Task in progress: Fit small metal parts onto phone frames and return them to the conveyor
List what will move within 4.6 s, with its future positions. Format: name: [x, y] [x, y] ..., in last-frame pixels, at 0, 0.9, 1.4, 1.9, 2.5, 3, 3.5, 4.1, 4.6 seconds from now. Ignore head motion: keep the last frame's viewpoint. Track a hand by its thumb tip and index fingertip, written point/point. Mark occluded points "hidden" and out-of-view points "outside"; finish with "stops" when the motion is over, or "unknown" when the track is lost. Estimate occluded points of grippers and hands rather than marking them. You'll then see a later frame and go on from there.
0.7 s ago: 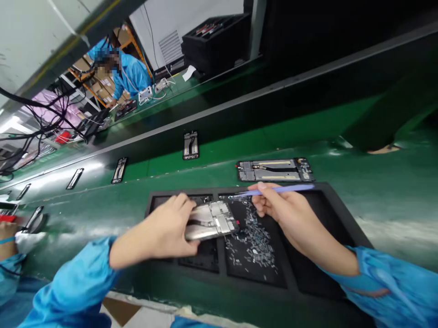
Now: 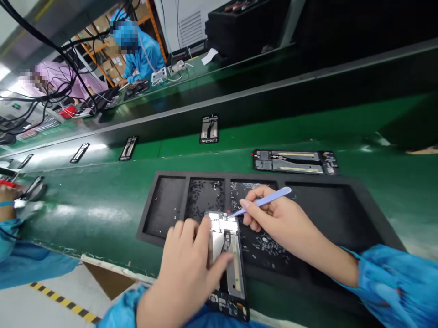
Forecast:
blue-purple tweezers: [261, 201] [273, 171] [236, 170] [232, 174] [232, 172] [218, 224] [219, 222] [229, 213] [219, 216]
black and silver phone frame: [226, 264] [224, 248] [223, 246] [223, 244] [223, 242] [223, 239] [225, 242] [221, 237] [215, 233]
left hand: [227, 248]/[211, 216] [231, 215]/[228, 215] unknown
right hand: [238, 201]/[246, 206] [247, 168]/[254, 187] [222, 175]/[225, 183] [220, 178]/[224, 186] [220, 179]/[221, 185] [220, 239]/[219, 239] [225, 238]/[218, 238] [219, 212]/[212, 212] [223, 227]/[214, 227]

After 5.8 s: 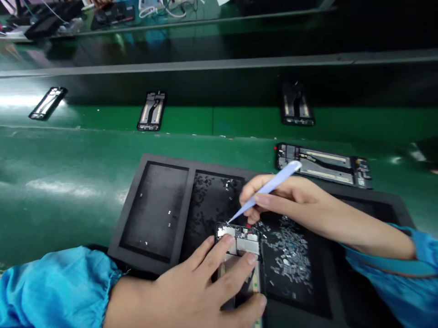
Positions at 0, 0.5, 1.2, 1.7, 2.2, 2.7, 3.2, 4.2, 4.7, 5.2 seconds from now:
blue-purple tweezers: [265, 190] [246, 189] [256, 189] [258, 189] [260, 189] [261, 191] [261, 191] [303, 165] [269, 189] [273, 185]
black and silver phone frame: [238, 278] [236, 281] [235, 280] [236, 280] [236, 281] [242, 284] [247, 291] [248, 301] [238, 273] [240, 271]
left hand: [235, 315]/[263, 294] outside [218, 315]/outside [219, 320]/outside [218, 326]/outside [233, 226]/[231, 228] [235, 229]/[231, 228] [233, 231]/[233, 230] [239, 324]/[262, 309] [235, 313]/[268, 304]
right hand: [251, 198]/[242, 202] [240, 195]/[231, 184] [244, 204]/[247, 198] unknown

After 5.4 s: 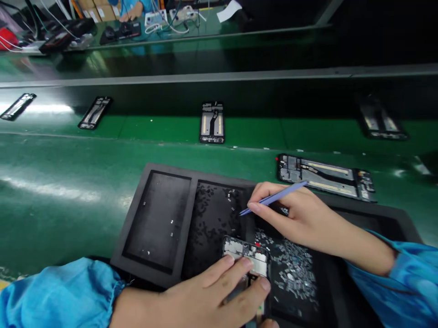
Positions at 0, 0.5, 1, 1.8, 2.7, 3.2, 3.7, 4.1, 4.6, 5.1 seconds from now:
blue-purple tweezers: [274, 198] [297, 222] [292, 230] [330, 175] [324, 167] [374, 132] [260, 104] outside outside [359, 206]
black and silver phone frame: [245, 286] [245, 299] [248, 308] [250, 320] outside outside [238, 315] [200, 105] [250, 122] [250, 122]
black and silver phone frame: [212, 122] [212, 122] [212, 122] [212, 122] [212, 122] [212, 122] [274, 114] [288, 306] outside [276, 311]
left hand: outside/[274, 323] [224, 236]/[234, 236] [224, 243]/[235, 253] [230, 237]/[227, 226] [226, 243]/[227, 244] [236, 317]/[211, 266] [205, 295]/[188, 254] [198, 129]/[186, 82] [231, 153]/[228, 146] [256, 256]/[245, 235]
right hand: [249, 205]/[252, 210] [258, 217]/[276, 223] [261, 224]/[278, 238] [289, 170]/[313, 176] [299, 166]/[308, 169] [347, 127]/[326, 134] [260, 112]/[274, 102] [283, 307]/[287, 306] [359, 211]/[318, 208] [310, 201]/[289, 197]

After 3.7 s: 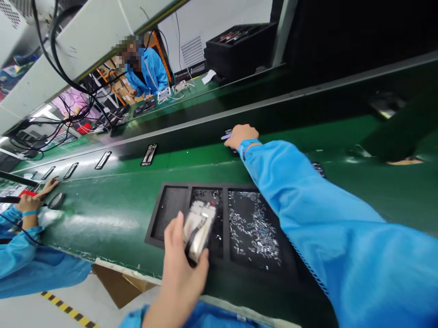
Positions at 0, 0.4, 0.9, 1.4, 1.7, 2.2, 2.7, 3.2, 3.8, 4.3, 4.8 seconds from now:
blue-purple tweezers: [227, 136] [246, 265] [288, 184] [271, 184] [265, 180] [257, 195] [255, 192] [253, 192] [252, 192] [226, 184] [221, 192]
black and silver phone frame: [198, 231] [190, 145] [218, 149] stops
black and silver phone frame: [233, 141] [239, 241] [228, 247] [226, 240] [228, 241] [232, 243] [230, 236] [230, 235] [232, 256] [238, 255] [240, 255]
left hand: [196, 245]/[178, 212] [194, 156]/[181, 134] [212, 168]/[210, 164] [230, 227]/[225, 216] [227, 220]/[225, 221] [229, 231]/[232, 227] [225, 217]/[231, 220] [225, 215]/[228, 216] [251, 287]/[267, 280] [251, 300]/[267, 290] [250, 290]/[266, 284]
right hand: [227, 141]/[237, 133] [243, 250]/[241, 246] [250, 182]/[252, 189] [244, 185]/[247, 188] [246, 186]/[248, 195] [242, 201]/[249, 210] [240, 198]/[247, 208] [238, 198]/[245, 205] [236, 199]/[244, 206] [217, 186]/[230, 199] [215, 193]/[226, 204]

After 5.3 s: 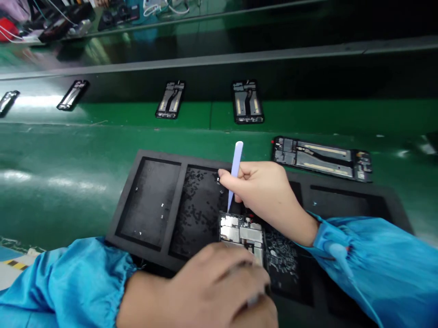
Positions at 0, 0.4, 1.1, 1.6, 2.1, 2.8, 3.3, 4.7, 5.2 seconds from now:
blue-purple tweezers: [235, 174] [234, 175] [278, 144] [255, 168] [258, 174] [255, 175] hidden [310, 160] [307, 164]
black and silver phone frame: [243, 264] [249, 272] [252, 274] [246, 257] [248, 256] [247, 260] [242, 269] [261, 308] [270, 326]
left hand: [259, 301]/[258, 289] [222, 215]/[223, 216] [227, 221]/[225, 219] [236, 274]/[240, 260] [243, 287]/[253, 265] [244, 265]/[233, 261] [218, 213]/[225, 210] [226, 217]/[226, 216] [223, 210]/[219, 211]
right hand: [221, 172]/[241, 196] [213, 173]/[240, 194] [248, 146]/[240, 160] [240, 174]/[236, 180] [241, 179]/[238, 184] [239, 181]/[236, 187] unknown

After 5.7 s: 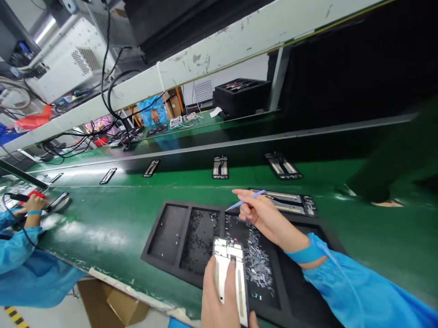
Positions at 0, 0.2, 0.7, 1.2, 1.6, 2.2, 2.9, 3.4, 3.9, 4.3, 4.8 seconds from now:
blue-purple tweezers: [245, 200] [247, 198] [256, 191] [272, 188] [272, 189] [242, 215] [274, 213] [280, 238] [255, 217] [239, 204] [226, 209]
black and silver phone frame: [230, 278] [218, 262] [201, 153] [209, 157] stops
black and silver phone frame: [220, 167] [220, 167] [220, 167] [229, 162] [219, 252] [224, 278] [226, 281] [227, 283] [227, 272] [236, 278] [236, 271]
left hand: [240, 320]/[229, 264] [214, 291]/[213, 244] [200, 164]/[197, 154] [240, 167]/[222, 155] [225, 260]/[203, 217] [233, 250]/[229, 232] [238, 235]/[231, 233] [235, 233]/[233, 236] [227, 242]/[231, 240] [237, 317]/[235, 263] [231, 281]/[233, 260]
right hand: [237, 194]/[234, 192] [241, 190]/[236, 191] [252, 182]/[246, 187] [268, 178]/[260, 184] [259, 181]/[259, 193] [234, 212]/[231, 209] [256, 211]/[259, 219] [264, 239]/[259, 238] unknown

